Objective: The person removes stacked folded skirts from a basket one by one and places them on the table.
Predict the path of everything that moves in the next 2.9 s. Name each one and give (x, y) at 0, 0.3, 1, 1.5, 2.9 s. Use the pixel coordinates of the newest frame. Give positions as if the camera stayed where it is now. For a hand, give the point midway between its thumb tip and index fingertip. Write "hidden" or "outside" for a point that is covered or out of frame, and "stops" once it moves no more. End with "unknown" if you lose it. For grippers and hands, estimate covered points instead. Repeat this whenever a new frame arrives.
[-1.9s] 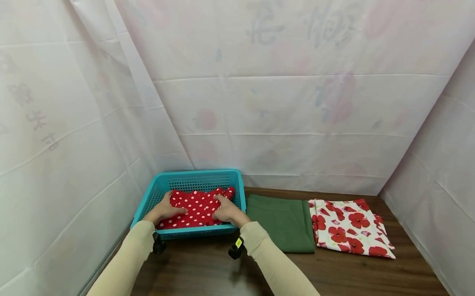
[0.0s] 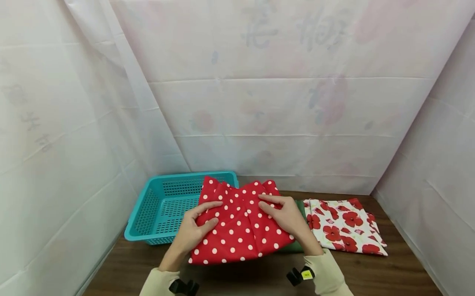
red skirt with white polka dots: (239, 222) (252, 232) (274, 270) (273, 277) (273, 263)
left hand: (215, 213) (228, 223) (248, 276) (243, 286) (225, 248)
right hand: (254, 202) (266, 214) (290, 271) (296, 282) (302, 258)

